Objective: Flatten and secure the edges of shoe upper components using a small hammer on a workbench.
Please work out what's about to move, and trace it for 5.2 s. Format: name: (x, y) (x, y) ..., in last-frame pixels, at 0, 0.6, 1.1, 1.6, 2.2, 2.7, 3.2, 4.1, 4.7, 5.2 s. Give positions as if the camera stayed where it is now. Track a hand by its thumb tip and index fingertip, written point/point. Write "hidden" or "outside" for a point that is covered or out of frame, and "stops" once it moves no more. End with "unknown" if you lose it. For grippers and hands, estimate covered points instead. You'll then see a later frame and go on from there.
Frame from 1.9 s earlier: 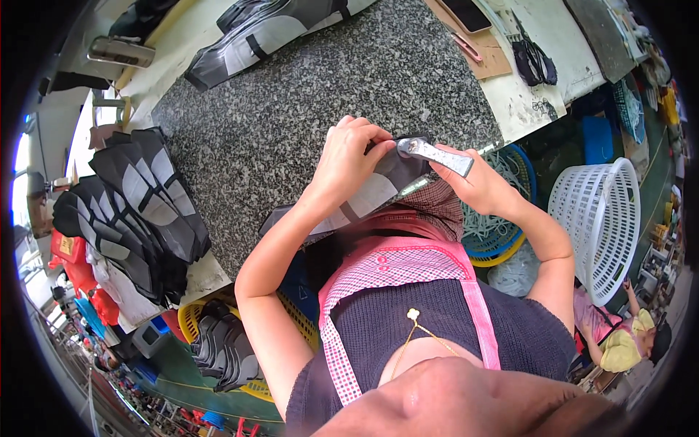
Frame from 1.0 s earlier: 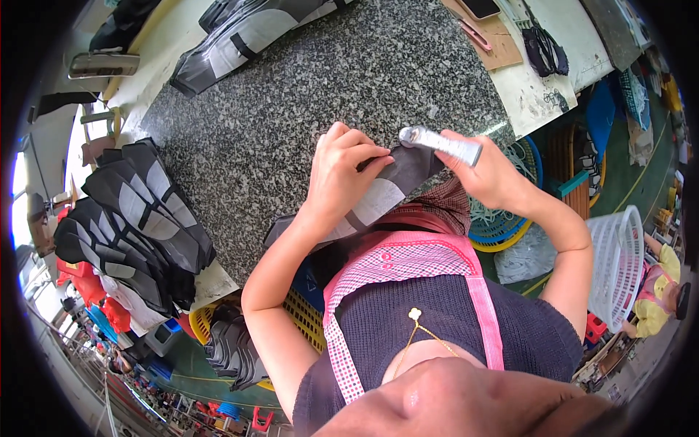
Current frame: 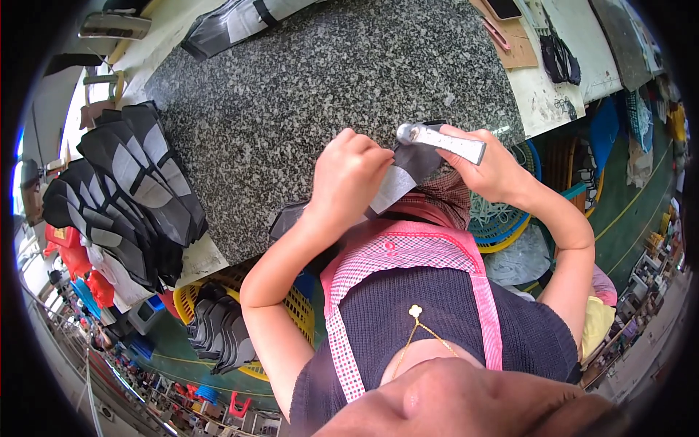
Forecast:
small metal hammer with wooden handle: (444, 144) (451, 142) (433, 162) (469, 128) (479, 113) (443, 143) (441, 150) (411, 201) (449, 144) (422, 176)
black and gray shoe upper: (371, 197) (366, 206) (363, 213) (372, 200) (421, 160) (416, 162) (409, 173) (405, 166) (428, 137) (427, 136)
left hand: (385, 165)/(389, 157) (378, 177)/(386, 165) (367, 186)/(368, 175) (375, 171)/(380, 163) (396, 155)/(401, 143) (386, 166)/(388, 155) (378, 187)/(383, 173) (365, 202)/(368, 191) (382, 171)/(382, 161) (373, 178)/(364, 169)
right hand: (447, 157)/(443, 147) (441, 159)/(438, 145) (429, 174)/(431, 165) (458, 141)/(454, 130) (462, 124)/(454, 114) (444, 150)/(440, 141) (435, 159)/(424, 143) (419, 191)/(417, 177) (442, 155)/(441, 141) (424, 178)/(425, 169)

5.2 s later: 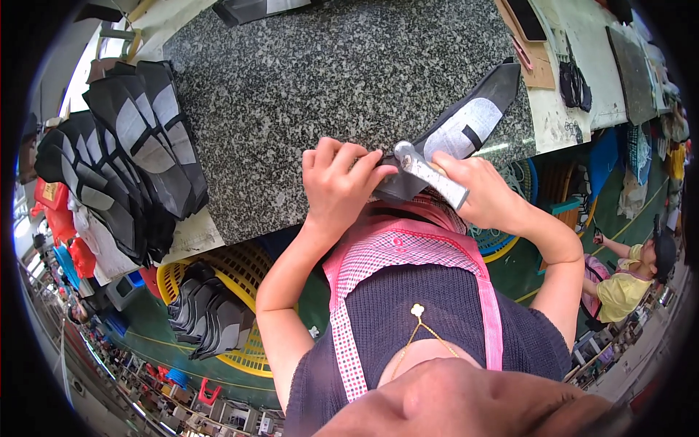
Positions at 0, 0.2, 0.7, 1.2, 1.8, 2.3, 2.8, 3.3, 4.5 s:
small metal hammer with wooden handle: (437, 175) (448, 155) (434, 160) (427, 172) (526, 109) (494, 102) (482, 97) (480, 94) (432, 63)
black and gray shoe upper: (459, 133) (452, 133) (451, 136) (450, 130) (114, 174) (112, 157) stops
black and gray shoe upper: hidden hidden hidden hidden outside outside (361, 135) (354, 124) (380, 120)
black and gray shoe upper: hidden hidden hidden hidden hidden hidden (368, 131) (358, 124) (346, 100)
left hand: (387, 172)/(380, 161) (390, 172)/(381, 166) (390, 174)/(384, 167) (419, 198)/(417, 176) (166, 185)/(151, 175) outside (376, 120)/(361, 86) (368, 108)/(365, 93) (378, 122)/(375, 116)
right hand: (439, 177)/(440, 169) (444, 166)/(441, 156) (435, 175)/(428, 156) (431, 177)/(424, 161) (537, 89)/(515, 108) (500, 74)/(485, 101) (487, 71)/(475, 103) (484, 64)/(467, 93) (395, 80)/(402, 72)

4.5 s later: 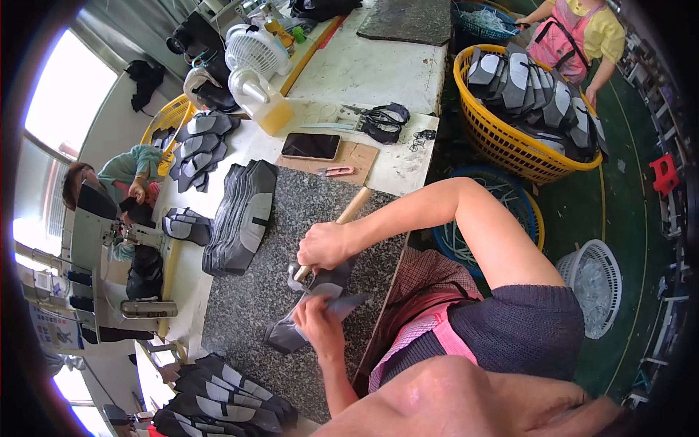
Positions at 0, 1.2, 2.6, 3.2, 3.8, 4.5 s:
small metal hammer with wooden handle: (324, 240) (392, 251) (382, 252) (387, 266) (381, 267) (380, 236)
black and gray shoe upper: (330, 303) (378, 324) (380, 321) (385, 325) (387, 327) (384, 289)
black and gray shoe upper: (306, 310) (293, 285) stops
left hand: (331, 304)/(323, 305) (368, 279)/(359, 268) (373, 292)/(365, 278) (373, 295)/(367, 289) (376, 315)/(372, 309) (371, 287)/(365, 281)
right hand: (321, 271)/(319, 263) (392, 258)/(397, 254) (382, 257)/(374, 250) (390, 268)/(388, 260) (388, 274)/(382, 270) (381, 242)/(382, 238)

